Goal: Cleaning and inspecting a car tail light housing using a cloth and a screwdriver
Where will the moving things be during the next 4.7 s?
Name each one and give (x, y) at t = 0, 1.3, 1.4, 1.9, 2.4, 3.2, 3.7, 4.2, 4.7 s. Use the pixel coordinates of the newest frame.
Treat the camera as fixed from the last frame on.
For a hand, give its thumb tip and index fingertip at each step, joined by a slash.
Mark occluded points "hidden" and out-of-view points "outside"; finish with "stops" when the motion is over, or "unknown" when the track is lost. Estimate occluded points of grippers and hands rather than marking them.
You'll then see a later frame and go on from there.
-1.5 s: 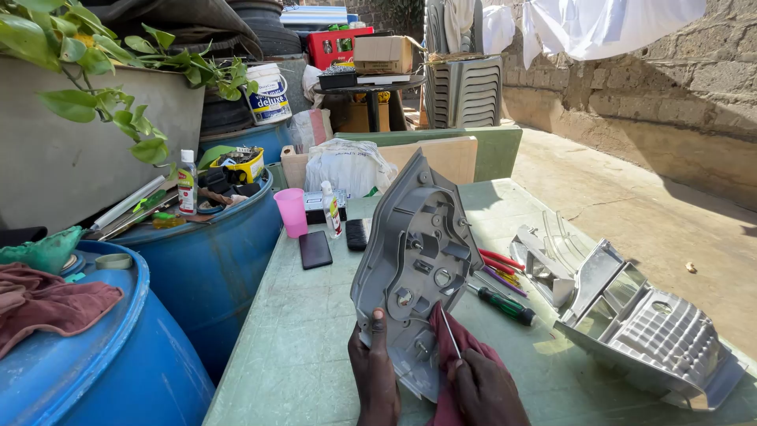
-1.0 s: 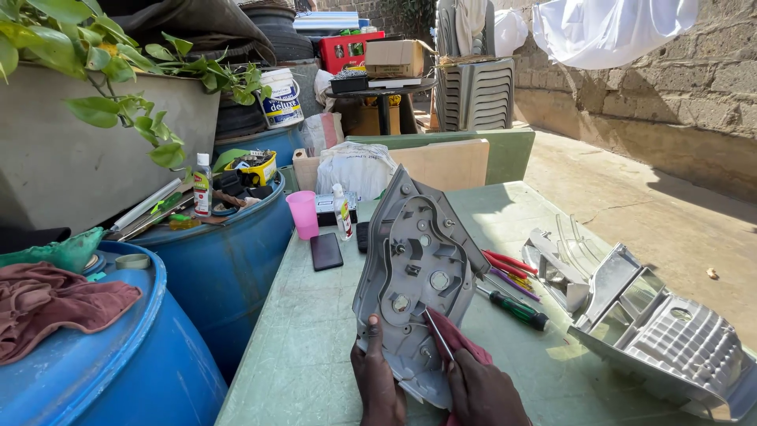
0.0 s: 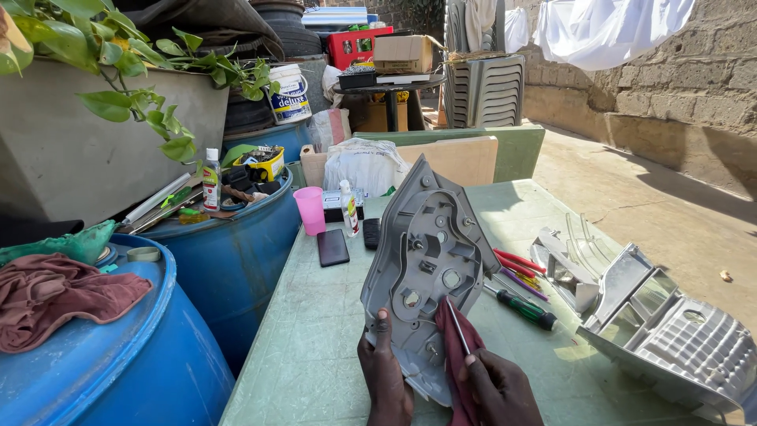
gray tail light housing: (426, 275) (468, 258) (467, 256) (469, 252) (481, 257) stops
maroon cloth: (459, 355) (478, 387) (477, 386) (463, 377) (471, 388) (476, 397) (466, 392) (465, 388) (479, 397)
thin silver screwdriver: (460, 331) (489, 336) (485, 336) (471, 332) (487, 342) (503, 370) (495, 332) (503, 312) (525, 349)
left hand: (381, 311)/(389, 307) (412, 307)/(423, 301) (411, 305)/(424, 299) (426, 303)/(433, 309) (433, 303)/(434, 318) (433, 305)/(436, 313) (430, 305)/(436, 311) (432, 306)/(422, 296) (432, 304)/(437, 312)
right hand: (468, 355)/(464, 384) (509, 347)/(509, 377) (499, 345)/(506, 374) (482, 362)/(489, 375) (494, 361)/(507, 383) (517, 388)/(522, 421) (469, 345)/(462, 344) (472, 319)/(470, 319) (516, 376)/(509, 386)

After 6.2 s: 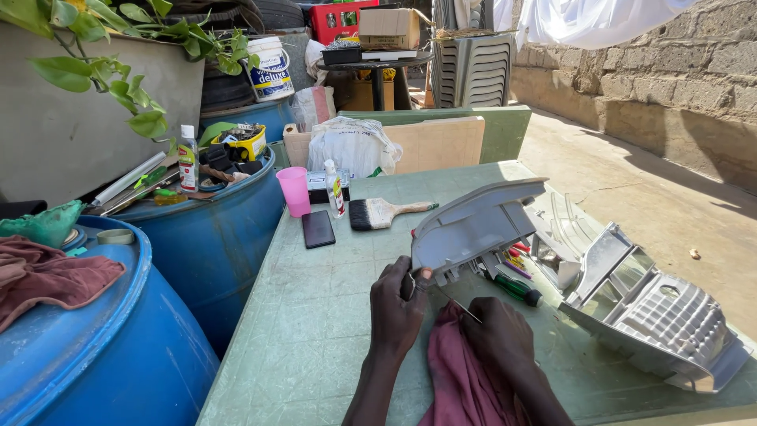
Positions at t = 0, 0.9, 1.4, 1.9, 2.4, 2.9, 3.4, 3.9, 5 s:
gray tail light housing: (473, 231) (463, 256) (463, 256) (463, 256) (456, 253) (438, 264) (437, 249) (451, 224) (441, 232)
maroon cloth: (464, 379) (486, 384) (478, 373) (473, 356) (493, 323) (486, 331) (466, 306) (452, 290) (500, 281)
thin silver screwdriver: (467, 312) (512, 306) (484, 350) (483, 345) (504, 247) (496, 243) (457, 250) (436, 238) hidden
left hand: (428, 269)/(416, 285) (475, 333)/(485, 314) (456, 318)/(488, 322) (477, 323)/(480, 320) (447, 277)/(436, 255) (438, 275)/(432, 285) (419, 262)/(418, 273) (405, 253)/(404, 274) (397, 257)/(398, 276)
right hand: (469, 318)/(477, 330) (514, 324)/(485, 328) (488, 363)/(474, 372) (477, 347)/(475, 319) (507, 253)/(508, 267) (495, 260)/(499, 277) (457, 257)/(468, 276) (437, 248)/(453, 252) (506, 211)/(502, 215)

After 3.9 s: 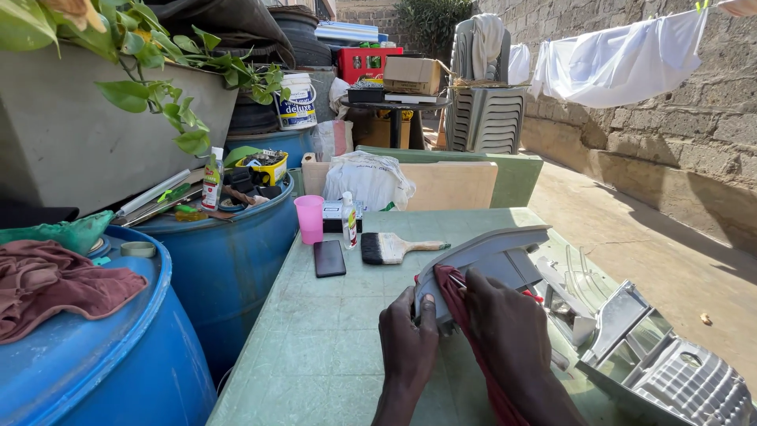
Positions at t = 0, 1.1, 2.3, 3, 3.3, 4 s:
gray tail light housing: (475, 270) (465, 277) (395, 342) (409, 348) stops
maroon cloth: (473, 337) (519, 333) (560, 410) outside outside outside
left hand: (427, 295)/(425, 316) (418, 298)/(418, 317) (349, 372)/(351, 325) (463, 319)/(431, 329) (465, 317)/(440, 324) (481, 320)/(460, 313)
right hand: (460, 293)/(475, 298) (528, 262)/(524, 265) (499, 329)/(503, 322) (516, 336)/(507, 342) (509, 331)/(501, 348) (496, 346)/(479, 344)

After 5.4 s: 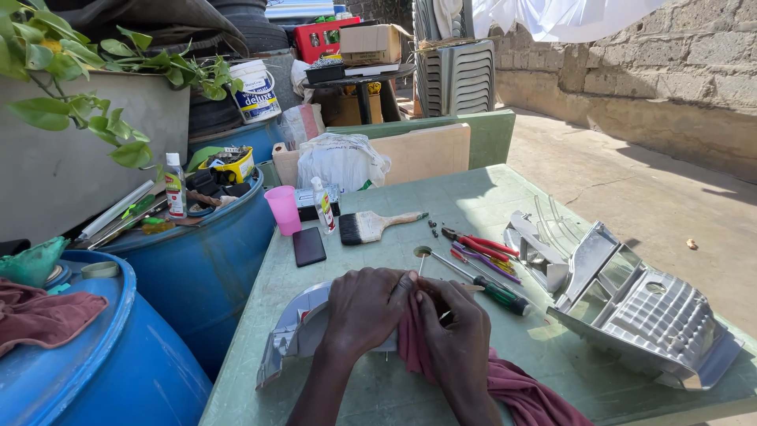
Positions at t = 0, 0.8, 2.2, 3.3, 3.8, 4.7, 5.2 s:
gray tail light housing: (337, 319) (358, 326) (358, 350) (361, 347) stops
maroon cloth: (503, 379) (467, 355) (478, 356) (480, 364) (476, 368) (473, 365) (478, 358)
left hand: (413, 272)/(407, 296) (429, 307)/(412, 312) stops
right hand: (421, 296)/(416, 282) (482, 287)/(477, 285) (475, 278)/(474, 286) (484, 292)/(483, 292) (466, 301)/(475, 293) (466, 280)/(463, 281) (464, 277)/(459, 276)

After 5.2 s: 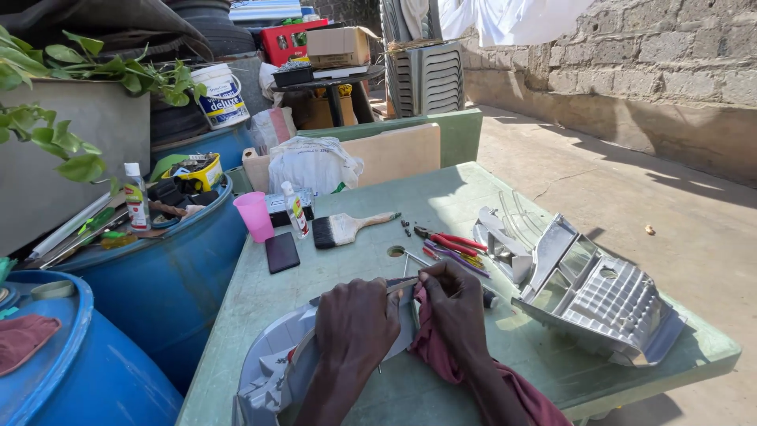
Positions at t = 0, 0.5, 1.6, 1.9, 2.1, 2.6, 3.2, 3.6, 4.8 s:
gray tail light housing: (325, 343) (325, 345) (312, 312) (308, 310) (315, 307) (319, 306) (327, 305) (326, 302) (342, 305)
maroon cloth: (440, 349) (448, 348) (488, 393) (474, 389) (472, 385) (471, 387) (462, 378) (449, 369) (467, 366)
left hand: (395, 299)/(381, 311) (387, 300)/(374, 310) (309, 391)/(269, 353) (302, 334)/(249, 331) (309, 324)/(268, 326) (296, 337)/(274, 310) (302, 342)/(301, 322) (300, 335)/(301, 323) (310, 341)/(310, 324)
right hand: (425, 272)/(421, 271) (456, 270)/(453, 274) (398, 349)/(399, 350) (383, 360)/(390, 360) (373, 362)/(379, 359) (396, 336)/(401, 344) (375, 299)/(370, 292) (365, 346)/(362, 340) (378, 314)/(372, 310)

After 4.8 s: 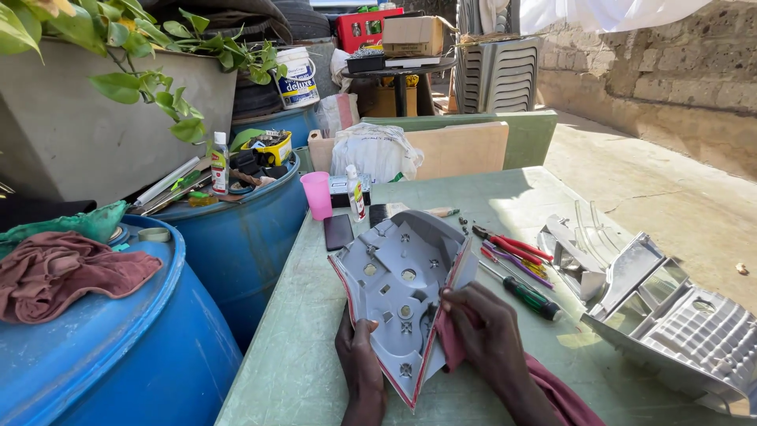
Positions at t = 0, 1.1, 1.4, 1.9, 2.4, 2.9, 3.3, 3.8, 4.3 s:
gray tail light housing: (405, 293) (414, 297) (412, 295) (410, 297) (407, 299) (414, 291) (415, 286) stops
maroon cloth: (538, 379) (526, 403) (508, 400) (512, 407) (508, 407) (510, 402) (505, 396) (518, 392) (456, 379)
left hand: (370, 323)/(371, 307) (376, 327)/(374, 291) (373, 327)/(373, 292) (375, 328)/(374, 297) (376, 329)/(368, 292) (386, 329)/(368, 282) (395, 331)/(374, 280) (394, 325)/(375, 280) (397, 330)/(379, 283)
right hand: (445, 308)/(439, 303) (425, 406)/(420, 402) (419, 425)/(420, 423) (428, 422)/(425, 415) outside outside/(429, 425) (442, 423)/(435, 413) (423, 396)/(420, 383) (450, 340)/(440, 334)

